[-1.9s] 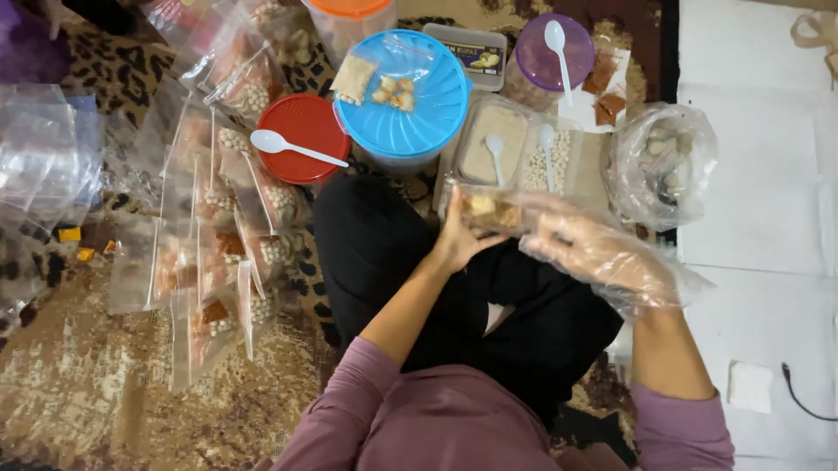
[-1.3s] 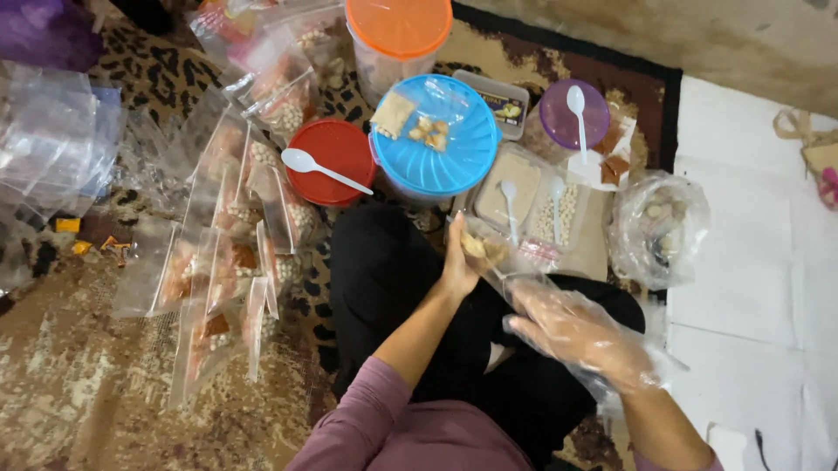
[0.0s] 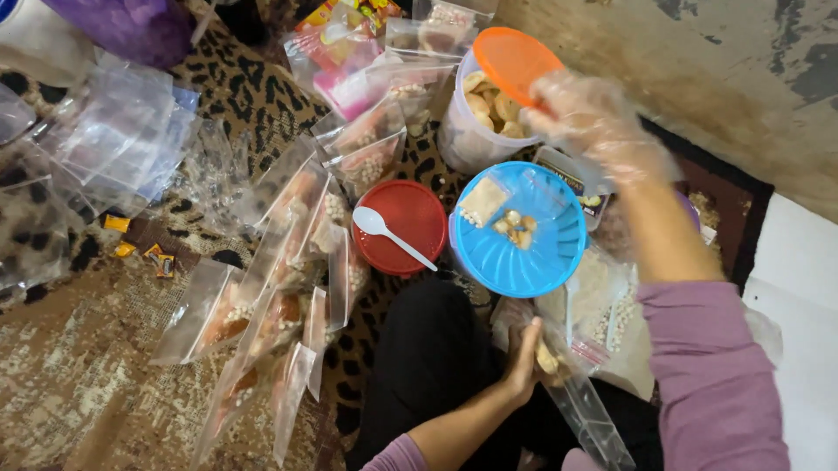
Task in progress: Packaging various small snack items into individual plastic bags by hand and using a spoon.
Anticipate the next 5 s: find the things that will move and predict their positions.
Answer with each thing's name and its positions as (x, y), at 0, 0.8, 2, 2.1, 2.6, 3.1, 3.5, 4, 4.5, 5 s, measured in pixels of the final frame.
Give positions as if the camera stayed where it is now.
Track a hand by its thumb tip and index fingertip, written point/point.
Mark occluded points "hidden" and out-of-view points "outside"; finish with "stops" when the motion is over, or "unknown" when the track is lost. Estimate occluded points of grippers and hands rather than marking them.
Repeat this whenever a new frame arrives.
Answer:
clear plastic bag of snacks: (571, 392) (568, 394) (558, 370) (560, 372) (560, 373) (560, 376) (565, 386) (557, 381) (537, 380) (557, 409)
orange round lid: (520, 67) (525, 243) stops
round pale cracker: hidden hidden (519, 71) (521, 75) (525, 70) (504, 89) (583, 168) (690, 461) (588, 464) (563, 429)
left hand: (535, 322)/(535, 328) (534, 326)/(534, 335) (542, 330)/(537, 331) (542, 328)/(537, 331) (544, 330)/(538, 331) (543, 329)/(536, 332) (533, 321)/(541, 330) (502, 320)/(522, 349) (504, 321)/(522, 328) (529, 331)/(554, 339)
right hand: (528, 112)/(543, 109) (531, 281)/(531, 244) (516, 65)/(513, 55) (517, 64)/(513, 61) (531, 67)/(548, 37) (529, 82)/(516, 82) (599, 165)/(591, 126) outside outside outside/(556, 450)

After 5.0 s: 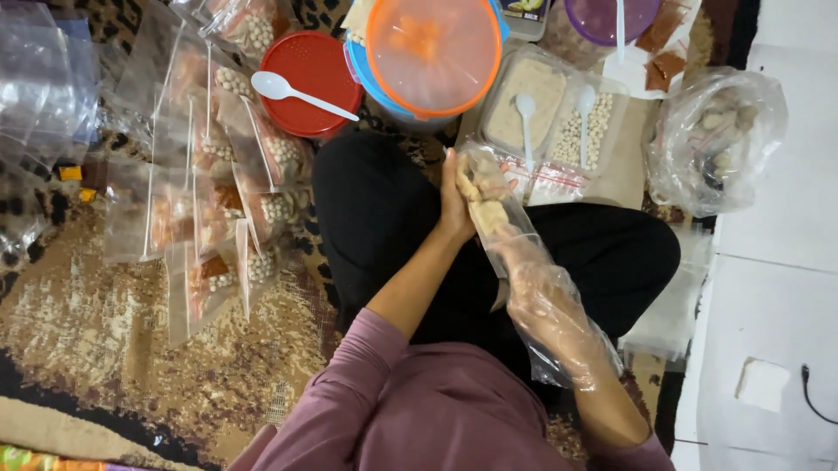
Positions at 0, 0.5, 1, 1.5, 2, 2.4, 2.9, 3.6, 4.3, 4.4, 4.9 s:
clear plastic bag of snacks: (490, 207) (481, 200) (472, 201) (472, 199) (471, 200) (467, 198) (479, 203) (496, 206) (501, 200) (502, 202) (494, 199)
orange round lid: (433, 47) (433, 47) (433, 47) (433, 47) (433, 47) (433, 47) (433, 47) outside outside outside outside
round pale cracker: (488, 217) (479, 209) (467, 210) (466, 206) (471, 207) (468, 203) (474, 205) (488, 208) (496, 210) (497, 210) (487, 206)
left hand: (451, 141)/(487, 147) (449, 147)/(476, 146) (447, 164)/(473, 172) (447, 159)/(477, 157) (441, 156)/(478, 154) (444, 158)/(477, 154) (454, 159)/(481, 156) (473, 164)/(497, 151) (485, 164)/(509, 155) (486, 164)/(508, 154) (475, 161)/(489, 149)
right hand: (507, 265)/(484, 237) (494, 273)/(471, 208) (481, 272)/(460, 219) (475, 257)/(456, 222) (486, 289)/(461, 234) (500, 266)/(488, 247) (463, 186)/(436, 144) (403, 24)/(404, 6) outside outside outside

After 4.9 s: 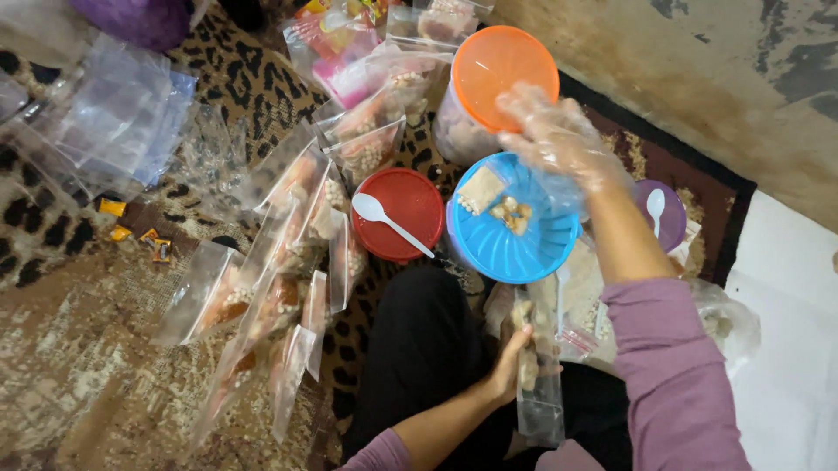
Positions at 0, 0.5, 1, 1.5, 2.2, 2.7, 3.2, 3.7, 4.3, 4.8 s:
small packet of golden puffs: (516, 209) (516, 209) (516, 209) (516, 209) (516, 209) (516, 209) (517, 209) (546, 233) (581, 459) (569, 403)
left hand: (528, 327)/(535, 313) (529, 331)/(520, 320) (530, 316)/(529, 349) (515, 323)/(538, 322) (506, 318)/(530, 318) (511, 318)/(534, 318) (516, 323)/(539, 322) (514, 324)/(535, 323) (507, 317)/(520, 323) (512, 323)/(526, 328)
right hand: (505, 136)/(502, 100) (560, 220)/(581, 237) (566, 229)/(578, 242) (573, 234)/(583, 246) (593, 228)/(594, 218) (517, 216)/(551, 165) (501, 230)/(533, 175) (544, 251)/(544, 239) (597, 463)/(601, 456) (575, 469)/(573, 427)

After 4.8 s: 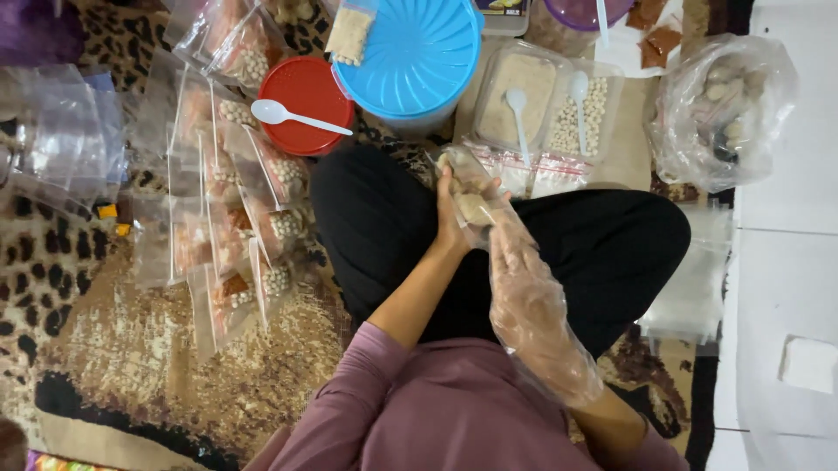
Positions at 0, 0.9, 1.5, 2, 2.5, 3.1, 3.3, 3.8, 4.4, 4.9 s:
left hand: (448, 166)/(474, 168) (455, 168)/(480, 180) (451, 170)/(470, 180) (456, 173)/(486, 184) (453, 168)/(475, 184) (463, 175)/(479, 185) (457, 173)/(489, 181) (459, 173)/(488, 185) (468, 172)/(483, 183) (464, 173)/(493, 182)
right hand: (505, 265)/(490, 227) (499, 263)/(483, 210) (512, 287)/(497, 262) (505, 267)/(491, 237) (514, 272)/(490, 224) (506, 269)/(483, 226) (503, 264)/(478, 224) (502, 263)/(476, 219) (499, 271)/(471, 216) (515, 250)/(489, 213)

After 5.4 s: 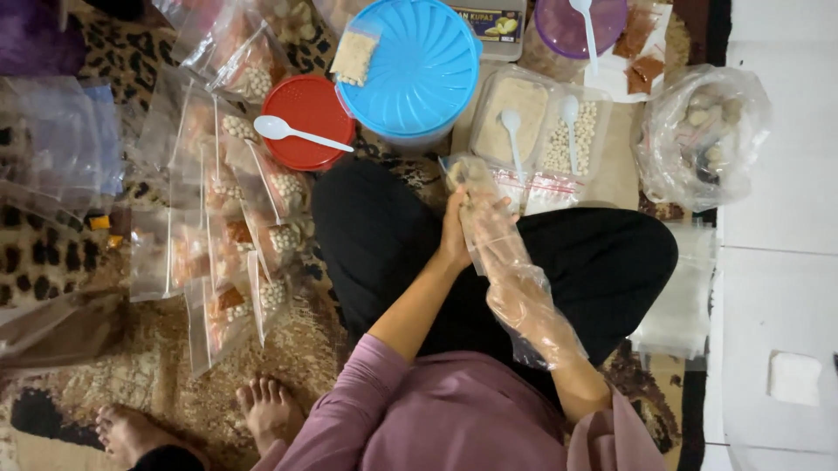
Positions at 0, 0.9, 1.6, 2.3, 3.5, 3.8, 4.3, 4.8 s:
clear plastic bag of snacks: (482, 215) (483, 215) (490, 214) (515, 213) (478, 178) (461, 207) (505, 205) (500, 208)
small packet of beige powder: (354, 55) (354, 55) (354, 55) (354, 55) (354, 55) (354, 55) (354, 55) (379, 70)
small packet of white balls: (348, 79) (348, 79) (348, 79) (348, 79) (348, 79) (348, 79) (348, 79) (368, 78)
left hand: (461, 182)/(486, 189) (463, 186)/(490, 189) (453, 180)/(500, 181) (632, 427)/(614, 456) (422, 137)/(449, 146) (423, 175)/(466, 178) (441, 175)/(464, 173) (438, 172)/(454, 173)
right hand: (506, 276)/(478, 242) (513, 272)/(490, 222) (494, 262)/(502, 248) (547, 222)/(543, 222) (503, 221)/(504, 205) (469, 260)/(448, 222) (367, 86)/(361, 55) (361, 85)/(380, 63)

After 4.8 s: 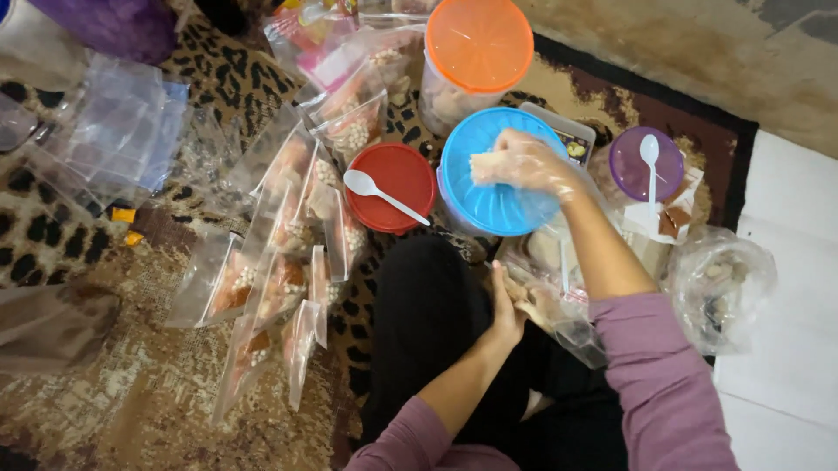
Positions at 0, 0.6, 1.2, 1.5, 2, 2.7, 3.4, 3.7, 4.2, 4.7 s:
clear plastic bag of snacks: (547, 311) (540, 301) (538, 298) (540, 301) (543, 317) (537, 308) (606, 324) (605, 325) (589, 379) (573, 386)
round pale cracker: hidden hidden hidden hidden hidden hidden (612, 329) (611, 330) (609, 382) (583, 382)
small packet of beige powder: (490, 167) (525, 184) (592, 192) (650, 293) (559, 329) (548, 320) (640, 313) (637, 313) (605, 352) (585, 358)
small packet of white balls: (475, 170) (505, 183) (525, 201) stops
left hand: (497, 262)/(505, 263) (479, 254)/(494, 256) (473, 261)/(515, 266) (478, 262)/(516, 264) (492, 259)/(511, 261) (489, 267)/(494, 267) (551, 307)/(546, 293) (551, 310)/(546, 299) (597, 379)/(603, 350) (572, 358)/(574, 329)
right hand: (478, 179)/(496, 163) (530, 182)/(533, 168) (603, 199)/(611, 197) (655, 327)/(660, 324) (590, 377)/(566, 353) (569, 348)/(563, 315) (671, 327)/(672, 313) (666, 340)/(656, 305) (640, 356)/(619, 338) (607, 356)/(580, 344)

